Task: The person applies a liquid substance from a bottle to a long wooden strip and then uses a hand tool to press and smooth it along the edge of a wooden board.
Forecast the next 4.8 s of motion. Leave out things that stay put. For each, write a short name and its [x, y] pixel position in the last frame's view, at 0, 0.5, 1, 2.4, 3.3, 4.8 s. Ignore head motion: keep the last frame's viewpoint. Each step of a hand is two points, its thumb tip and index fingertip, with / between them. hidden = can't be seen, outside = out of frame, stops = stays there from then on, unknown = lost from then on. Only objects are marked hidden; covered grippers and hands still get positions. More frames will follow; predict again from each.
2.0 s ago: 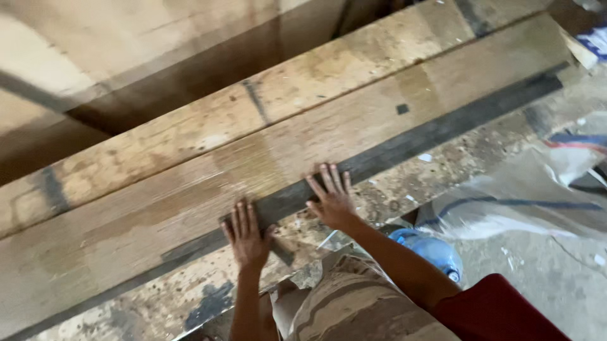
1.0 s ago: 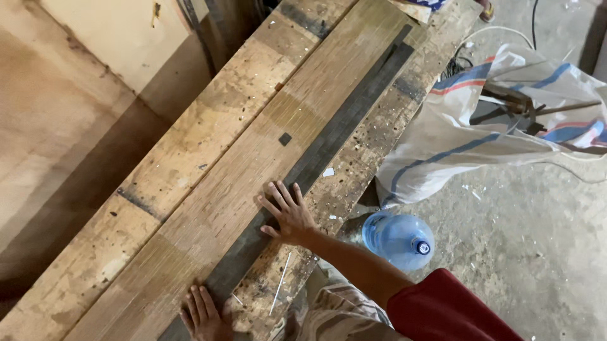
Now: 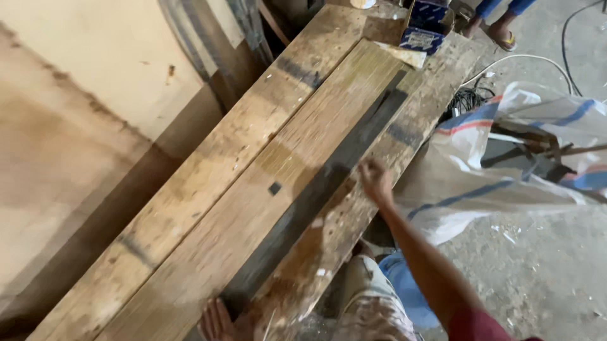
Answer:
long dark laminate strips: [277, 242] [310, 200] [308, 206] [308, 205] [299, 209] [243, 293]
long wooden board: [194, 270] [194, 270] [194, 270] [194, 270] [194, 270] [185, 307]
left hand: [256, 307]/[218, 300] [304, 236]/[269, 219] [302, 247]/[266, 232] [297, 237]/[263, 241] [294, 241]/[267, 238] outside/[217, 340]
right hand: [361, 163]/[360, 165] [401, 93]/[399, 92] [403, 94]/[402, 88] [400, 85]/[397, 80] [376, 101]/[381, 79] [134, 302]/[127, 286]

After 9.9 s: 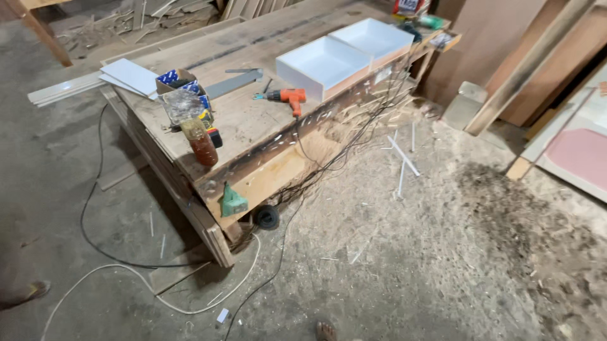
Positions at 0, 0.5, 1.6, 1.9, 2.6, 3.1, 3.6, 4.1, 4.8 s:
plastic bottle of amber glue: [200, 142] [200, 142] [220, 135] [237, 146] [351, 279] outside outside hidden hidden
glue-stained flat spreader: [182, 104] [182, 104] [228, 60] [224, 90] [287, 246] outside outside outside hidden

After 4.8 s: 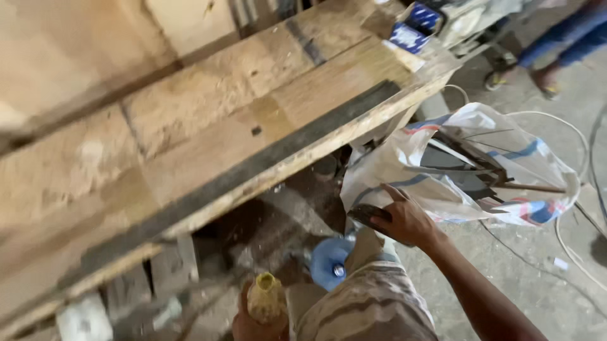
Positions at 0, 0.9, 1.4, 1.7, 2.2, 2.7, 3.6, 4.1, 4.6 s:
plastic bottle of amber glue: [267, 303] [267, 167] [294, 115] [298, 110] [320, 91] [332, 78] [278, 136] [249, 155] [248, 159]
glue-stained flat spreader: [372, 218] [387, 116] hidden hidden hidden hidden hidden hidden [311, 117]
left hand: [282, 301]/[250, 283] [286, 149]/[273, 123] [322, 85]/[305, 65] [339, 69]/[328, 78] [368, 64]/[347, 66] [383, 47]/[364, 51] [324, 115]/[313, 110] [287, 133]/[280, 124] [264, 141]/[262, 126]
right hand: [373, 220]/[388, 223] [389, 117]/[396, 114] [389, 105]/[394, 98] [395, 108]/[396, 103] [395, 109]/[395, 106] [398, 109]/[397, 106] [396, 113]/[395, 107] [396, 119]/[396, 114] [320, 122]/[319, 106]

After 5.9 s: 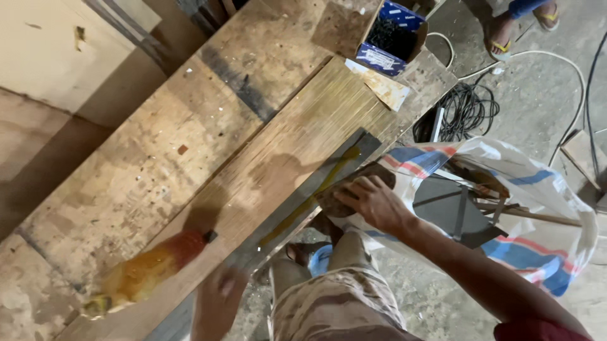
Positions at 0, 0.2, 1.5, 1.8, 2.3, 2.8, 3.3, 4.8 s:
glue-stained flat spreader: [353, 191] [356, 185] [374, 166] [380, 150] [384, 150] [383, 147] [382, 144] [375, 144]
left hand: [249, 270]/[245, 272] [364, 148]/[349, 143] [355, 131]/[353, 123] [372, 109]/[360, 111] [364, 115]/[361, 115] [360, 114]/[360, 118] [363, 116]/[364, 121] [344, 186]/[319, 162]
right hand: [355, 205]/[333, 193] [352, 204]/[339, 195] [362, 180]/[352, 173] [360, 167]/[354, 162] [373, 164]/[362, 159] [373, 160]/[362, 156] [371, 158]/[359, 153] [377, 154]/[359, 155]

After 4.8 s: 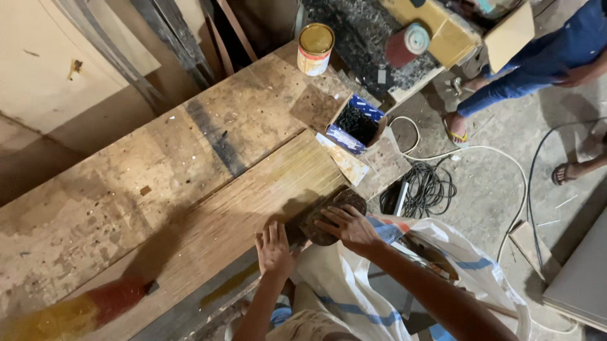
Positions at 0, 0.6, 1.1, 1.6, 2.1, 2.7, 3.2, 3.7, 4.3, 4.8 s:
glue-stained flat spreader: [332, 215] [334, 218] [339, 224] [343, 230] [346, 236] [305, 245] [306, 244] [318, 257] [281, 255] [280, 251]
left hand: [302, 249]/[281, 223] [300, 251]/[282, 226] [302, 250]/[284, 227] [302, 250]/[284, 227] [301, 250]/[283, 228] [278, 268]/[260, 247] [279, 268]/[260, 247] [273, 275]/[258, 250] [254, 291]/[235, 264] [252, 288]/[236, 266]
right hand: [332, 225]/[316, 223] [335, 227]/[318, 225] [341, 232]/[322, 230] [345, 240]/[326, 238] [348, 248]/[325, 245] [310, 255]/[285, 250] [309, 255]/[288, 249] [313, 268]/[296, 263] [285, 268]/[260, 262] [286, 265]/[258, 262]

